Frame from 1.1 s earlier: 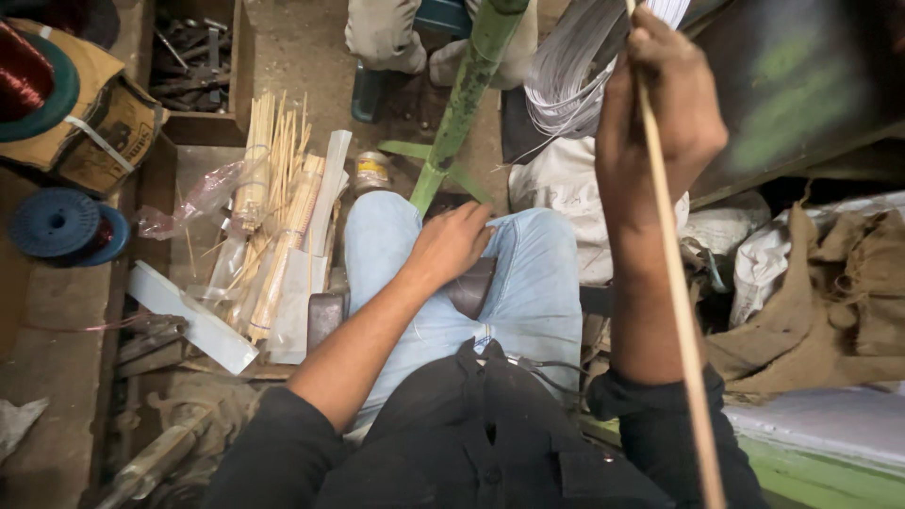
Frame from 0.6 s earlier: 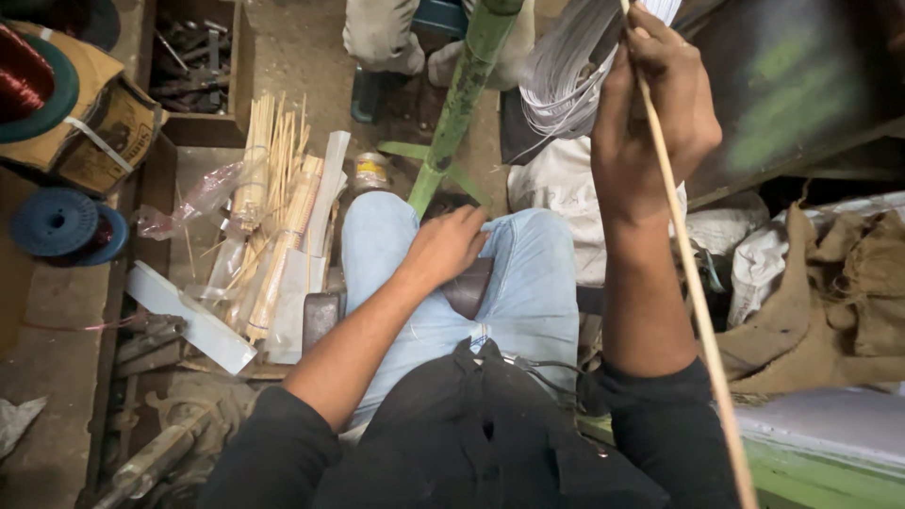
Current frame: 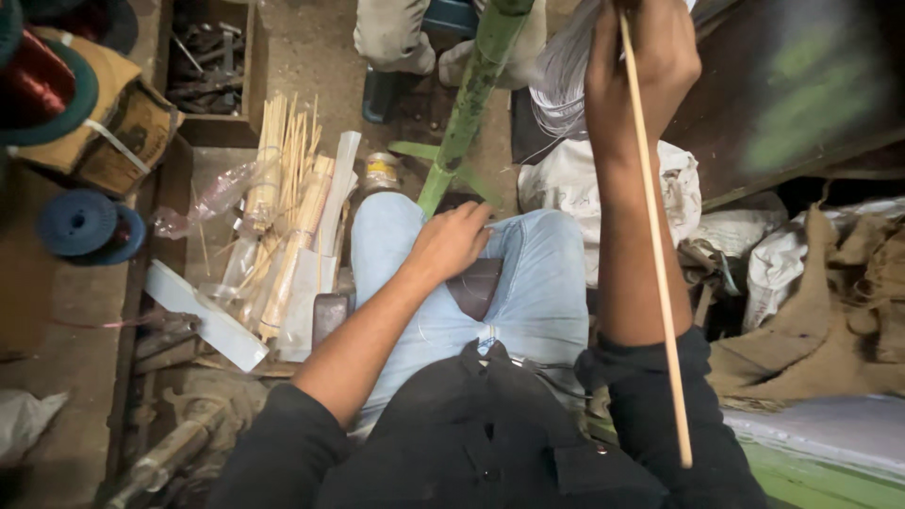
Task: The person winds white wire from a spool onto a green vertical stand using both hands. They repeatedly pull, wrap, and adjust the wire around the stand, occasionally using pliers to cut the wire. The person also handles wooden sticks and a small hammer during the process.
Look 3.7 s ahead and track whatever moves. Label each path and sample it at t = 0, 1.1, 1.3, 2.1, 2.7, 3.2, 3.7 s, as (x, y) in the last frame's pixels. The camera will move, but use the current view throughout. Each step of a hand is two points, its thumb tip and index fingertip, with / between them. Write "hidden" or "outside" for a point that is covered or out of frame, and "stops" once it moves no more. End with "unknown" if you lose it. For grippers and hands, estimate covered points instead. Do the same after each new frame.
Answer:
long thin wooden stick: (656, 233) (593, 245) (563, 258) (663, 282) (731, 298) (509, 261) (463, 354)
left hand: (489, 233)/(489, 208) (492, 241)/(492, 224) (491, 242)/(491, 223) (481, 238)/(483, 220) (485, 238)/(483, 223) (421, 185)/(408, 165) (414, 212)/(399, 206)
right hand: (611, 9)/(622, 2) (568, 52)/(578, 53) (556, 54)/(568, 50) unknown

